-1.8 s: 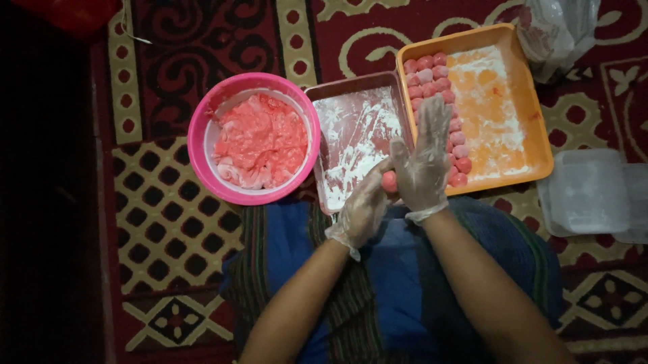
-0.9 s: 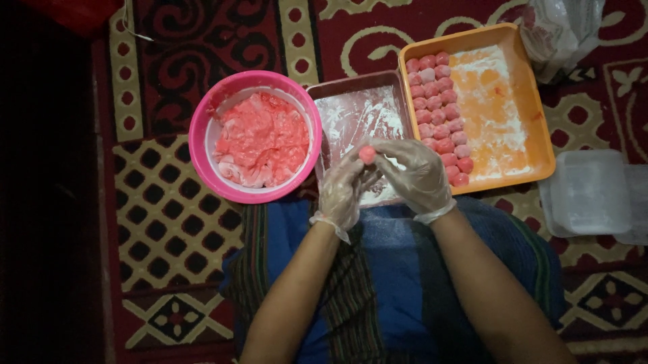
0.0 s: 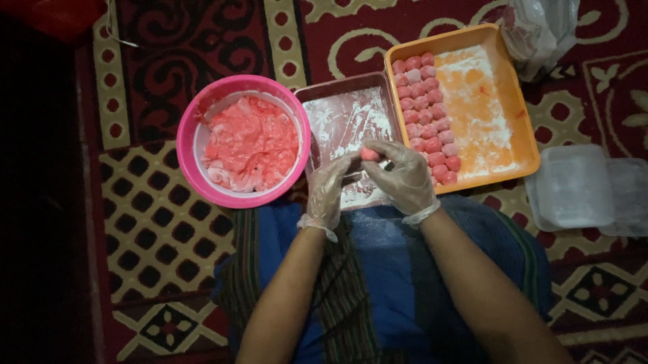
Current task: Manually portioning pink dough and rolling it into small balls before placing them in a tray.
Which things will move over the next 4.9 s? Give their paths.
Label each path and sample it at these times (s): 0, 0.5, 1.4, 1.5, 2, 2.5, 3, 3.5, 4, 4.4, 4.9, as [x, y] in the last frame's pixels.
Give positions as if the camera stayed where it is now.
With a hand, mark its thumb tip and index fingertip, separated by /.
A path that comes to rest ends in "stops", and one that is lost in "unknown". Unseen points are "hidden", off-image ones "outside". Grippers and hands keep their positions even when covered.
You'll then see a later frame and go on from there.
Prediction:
small pink dough ball: [370, 154] [428, 133] [462, 162] [462, 164] [460, 171] [457, 176] stops
left hand: [348, 157]/[359, 150] [314, 150]/[328, 142] [304, 150]/[320, 141] [304, 150]/[319, 141] [303, 150]/[318, 142] [303, 149]/[316, 142] [304, 149]/[318, 141] [232, 139]/[246, 130] [225, 145]/[222, 139] [234, 165]/[231, 160] [235, 165]/[241, 158]
right hand: [363, 159]/[363, 146] [424, 146]/[425, 123] [465, 168]/[467, 161] [464, 170]/[467, 162] [462, 178]/[469, 167] [465, 174]/[468, 172] [467, 174]/[476, 176] [468, 165]/[483, 172] [338, 162]/[339, 157] [265, 164]/[272, 160] [253, 169]/[262, 168]

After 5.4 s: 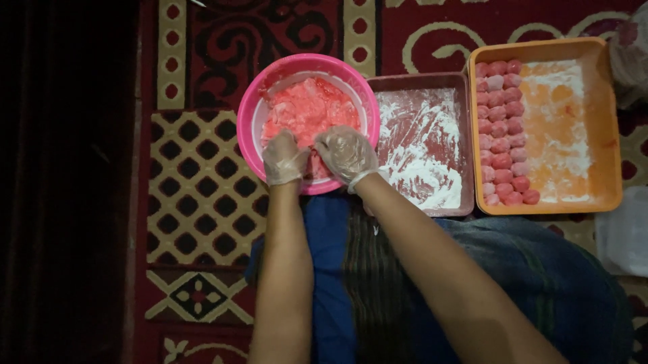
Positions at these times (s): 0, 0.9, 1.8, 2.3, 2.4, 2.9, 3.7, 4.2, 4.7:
left hand: [304, 150]/[297, 144] [303, 156]/[298, 150] [309, 148]/[310, 144] [313, 150]/[313, 141] [311, 147]/[308, 131] [308, 147]/[309, 147] [312, 147]/[312, 144] [316, 146]/[313, 138] [317, 154]/[317, 148]
right hand: [319, 145]/[322, 147] [323, 144]/[323, 144] [324, 140]/[321, 134] [320, 151]/[321, 137] [323, 149]/[324, 139] [323, 144]/[317, 135] [324, 144]/[322, 133] stops

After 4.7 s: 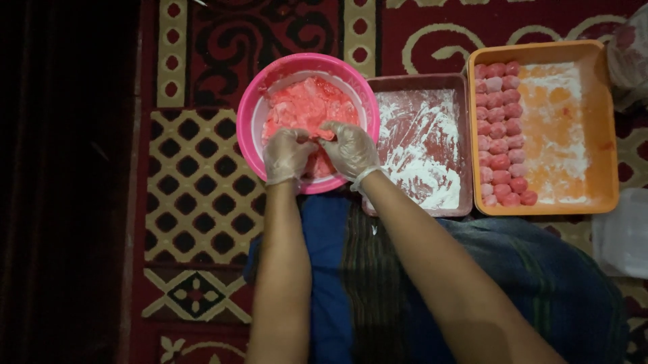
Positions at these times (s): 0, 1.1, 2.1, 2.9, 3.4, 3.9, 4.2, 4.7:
piece of pink dough: [322, 134] [315, 140] [321, 142] [343, 133] [424, 162] [445, 174] [437, 161] [433, 164]
left hand: [316, 153]/[316, 147] [302, 139]/[305, 131] [316, 151]/[317, 152] [314, 150]/[316, 142] [329, 141]/[331, 139] [431, 182]/[427, 162] [447, 177]/[441, 154] [428, 162]/[425, 150]
right hand: [318, 142]/[319, 128] [311, 152]/[313, 131] [320, 149]/[319, 138] [330, 148]/[331, 138] [424, 171]/[418, 155] [459, 194]/[451, 179] [437, 180]/[441, 162] [444, 168]/[453, 155]

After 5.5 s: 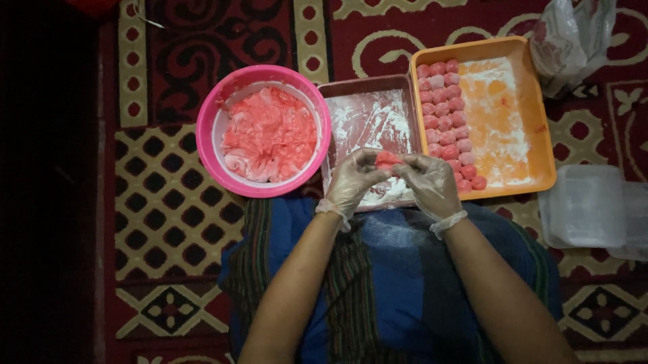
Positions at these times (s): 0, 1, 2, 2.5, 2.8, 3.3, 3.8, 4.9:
piece of pink dough: [387, 161] [395, 167] [390, 172] [390, 169] [393, 175] [390, 163] [389, 163] [380, 157]
left hand: [398, 178]/[386, 152] [388, 160]/[381, 142] [393, 178]/[385, 155] [384, 165]/[383, 152] [382, 163]/[382, 156] [387, 163]/[384, 158] [376, 158]/[380, 154] [374, 152]/[375, 145]

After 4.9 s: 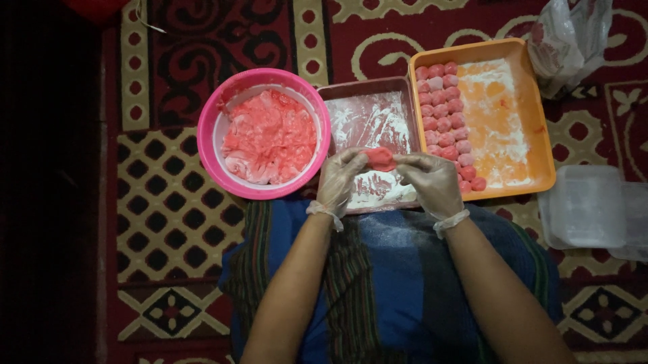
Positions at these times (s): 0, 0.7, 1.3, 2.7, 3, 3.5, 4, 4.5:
piece of pink dough: [380, 159] [386, 171] [387, 172] [384, 176] [388, 173] [388, 163] [375, 160] [378, 164]
left hand: [373, 153]/[375, 147] [388, 175]/[382, 159] [384, 169]/[378, 154] [378, 164]/[379, 154] [393, 180]/[382, 153] [369, 152]/[370, 152] [374, 161]/[373, 153] [378, 165]/[379, 155]
right hand: [397, 162]/[400, 157] [396, 162]/[398, 156] [393, 164]/[394, 161] [386, 174]/[390, 163] [396, 163]/[396, 160] [395, 165]/[398, 153] [378, 177]/[378, 174] [380, 166]/[391, 148]

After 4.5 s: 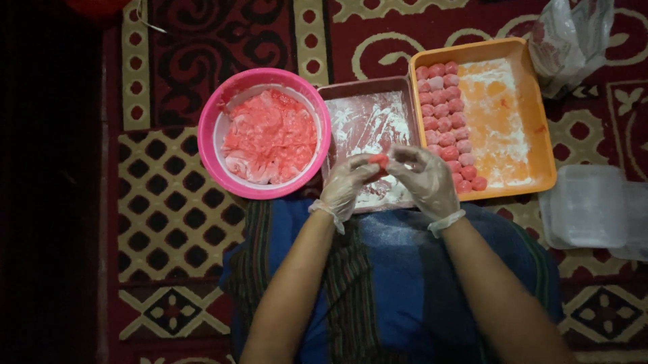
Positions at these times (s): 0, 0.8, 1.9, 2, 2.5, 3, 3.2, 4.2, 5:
left hand: [378, 166]/[379, 156] [388, 175]/[381, 153] [374, 162]/[374, 154] [379, 167]/[374, 150] [376, 160]/[375, 149] [373, 159]/[369, 156] [368, 160]/[363, 149] [379, 158]/[378, 156] [373, 158]/[374, 156]
right hand: [380, 166]/[391, 149] [385, 168]/[388, 161] [383, 171]/[387, 150] [381, 171]/[389, 148] [393, 168]/[401, 150] [380, 175]/[381, 174] [381, 174]/[378, 173] [387, 167]/[390, 152] [386, 172]/[389, 161]

